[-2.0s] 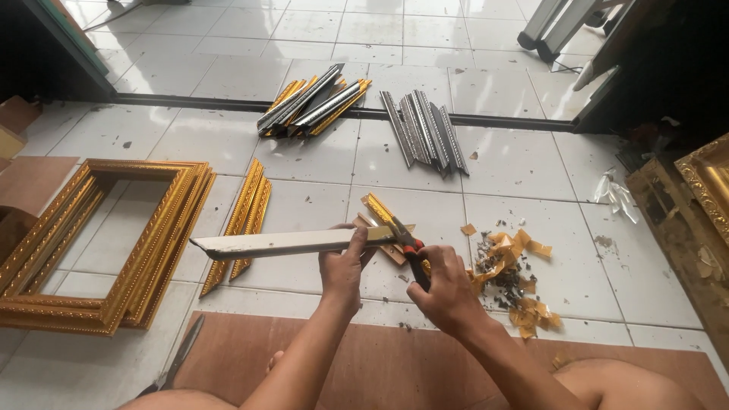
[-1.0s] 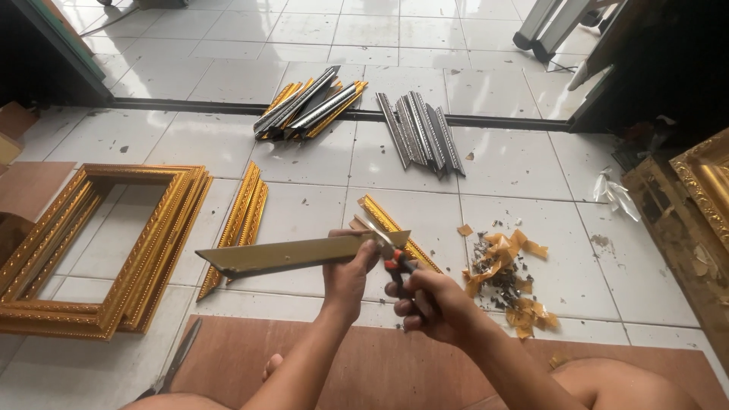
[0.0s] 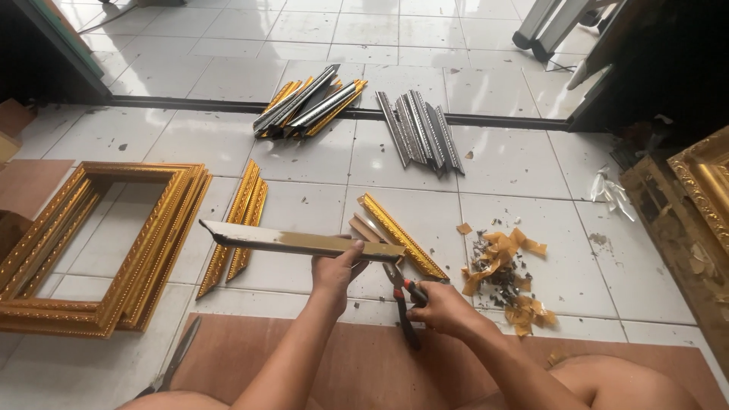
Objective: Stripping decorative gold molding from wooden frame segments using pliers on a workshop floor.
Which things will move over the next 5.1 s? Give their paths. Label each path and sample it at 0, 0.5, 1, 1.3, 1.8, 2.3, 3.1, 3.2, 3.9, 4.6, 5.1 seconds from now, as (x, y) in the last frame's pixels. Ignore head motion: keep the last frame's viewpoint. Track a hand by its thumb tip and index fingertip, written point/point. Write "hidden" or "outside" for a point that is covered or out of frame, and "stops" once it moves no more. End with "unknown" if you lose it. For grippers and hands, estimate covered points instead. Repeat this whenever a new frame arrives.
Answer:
long gold frame segment: (303, 241) (328, 244) (325, 246) (325, 238) (326, 237) (327, 236) (322, 233) (321, 233) (383, 254) (365, 265) (372, 258)
left hand: (361, 242)/(355, 238) (377, 242)/(364, 241) (345, 225)/(344, 241) (353, 232)/(346, 245) (347, 236)/(343, 244) (350, 238)/(344, 245) (347, 231)/(341, 234) (344, 232)/(334, 234) (400, 243)/(393, 255) (364, 243)/(371, 254) (363, 237)/(380, 252)
right hand: (407, 315)/(417, 308) (397, 277)/(398, 257) (404, 261)/(406, 242) (397, 279)/(396, 277) (394, 282)/(394, 273) (397, 266)/(398, 281) (384, 289)/(384, 275) (383, 285)/(383, 278) (412, 239)/(412, 243) (488, 228)/(478, 235) (500, 259)/(482, 239)

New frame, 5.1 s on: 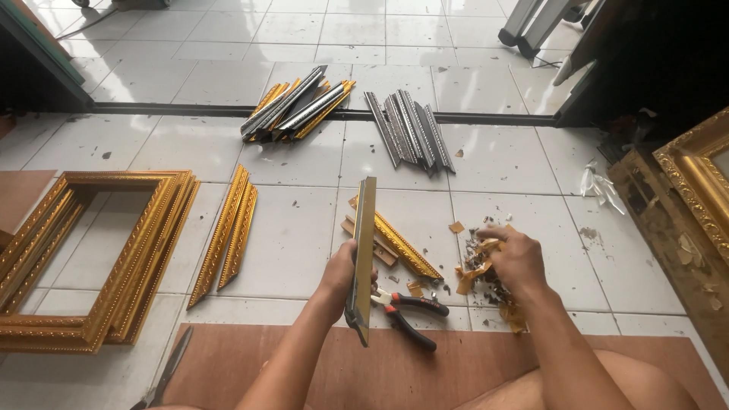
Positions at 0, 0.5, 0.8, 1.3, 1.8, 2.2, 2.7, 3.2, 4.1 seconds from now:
long gold frame segment: (363, 260) (405, 243) (419, 248) (414, 237) (306, 218) (226, 228) stops
short gold frame segment: (400, 244) (400, 244) (400, 244) (400, 244) (400, 244) (400, 244) (384, 231) (406, 224) (316, 253)
left hand: (354, 240)/(372, 254) (393, 271)/(387, 259) (390, 285)/(396, 255) (395, 262)/(395, 255) (304, 227)/(280, 216) (265, 186)/(241, 178) (297, 197)/(306, 188) (363, 248)/(364, 235) (313, 247)/(307, 250)
right hand: (492, 256)/(473, 237) (479, 215)/(481, 214) (487, 218)/(490, 222) (469, 226)/(464, 250) (304, 261)/(312, 245) (264, 247)/(273, 238) (343, 231)/(355, 229) (427, 237)/(424, 245) (368, 283)/(367, 262)

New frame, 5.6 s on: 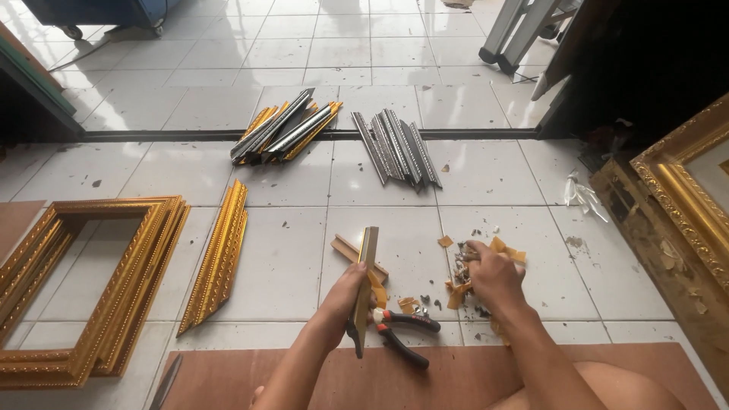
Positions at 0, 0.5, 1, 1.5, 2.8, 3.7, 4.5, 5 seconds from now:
short gold frame segment: (363, 290) (378, 299) (385, 312) (378, 287) (379, 281) (383, 284) (407, 286) (405, 287)
strip of amber tape: hidden (386, 282) (474, 250) (480, 262) (482, 260) (467, 257) hidden hidden
left hand: (362, 263)/(372, 277) (371, 267)/(387, 285) (390, 289)/(398, 307) (373, 291)/(382, 282) (376, 288)/(378, 277) (382, 290)/(383, 276) (406, 297)/(411, 271) (404, 286)/(418, 284)
right hand: (479, 261)/(466, 243) (391, 284)/(394, 273) (492, 243)/(492, 237) (478, 254)/(486, 254) (495, 253)/(485, 245) (475, 231)/(471, 254) (441, 240)/(439, 248) (449, 256)/(450, 262)

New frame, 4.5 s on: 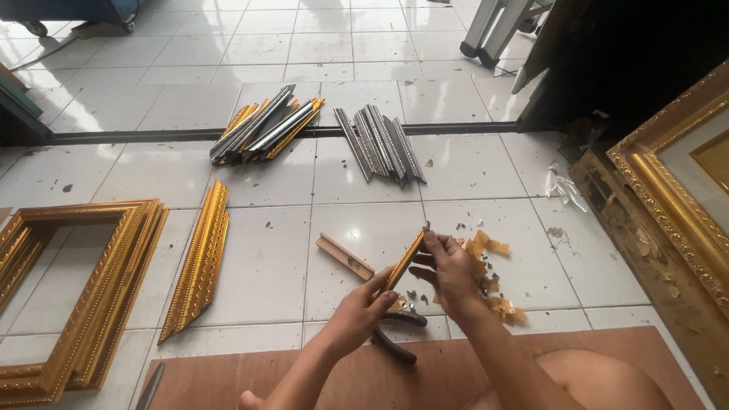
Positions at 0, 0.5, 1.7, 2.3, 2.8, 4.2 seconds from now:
short gold frame segment: (394, 280) (393, 282) (396, 296) (328, 269) (329, 265) (320, 263)
left hand: (393, 292)/(398, 265) (391, 281)/(405, 278) (393, 280)/(408, 297) (314, 260)/(338, 262) (315, 258)/(319, 251) (308, 257)/(311, 251)
right hand: (427, 233)/(425, 241) (436, 249)/(436, 255) (446, 245)/(448, 246) (466, 257)/(457, 257) (459, 236)/(466, 268) (439, 254)/(450, 274)

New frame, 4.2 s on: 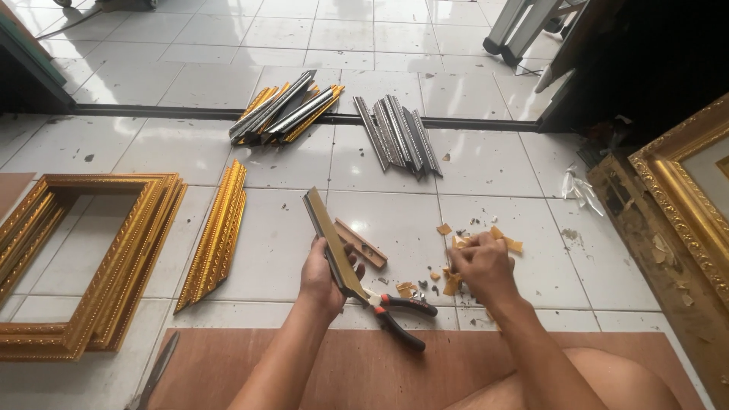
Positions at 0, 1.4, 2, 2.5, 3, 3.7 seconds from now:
short gold frame segment: (335, 246) (314, 236) (348, 251) (324, 253) (171, 246) (147, 263)
pliers with black and orange handles: (388, 309) (379, 300) (390, 316) (379, 324) stops
left hand: (323, 240)/(325, 235) (296, 238)/(312, 231) (355, 270)/(345, 229) (293, 270)/(295, 259) (187, 311)/(192, 312) (223, 279)/(225, 320)
right hand: (452, 247)/(461, 267) (377, 294)/(374, 310) (384, 303)/(386, 302) (334, 284)/(328, 284) (198, 258)/(202, 264) (242, 242)/(241, 261)

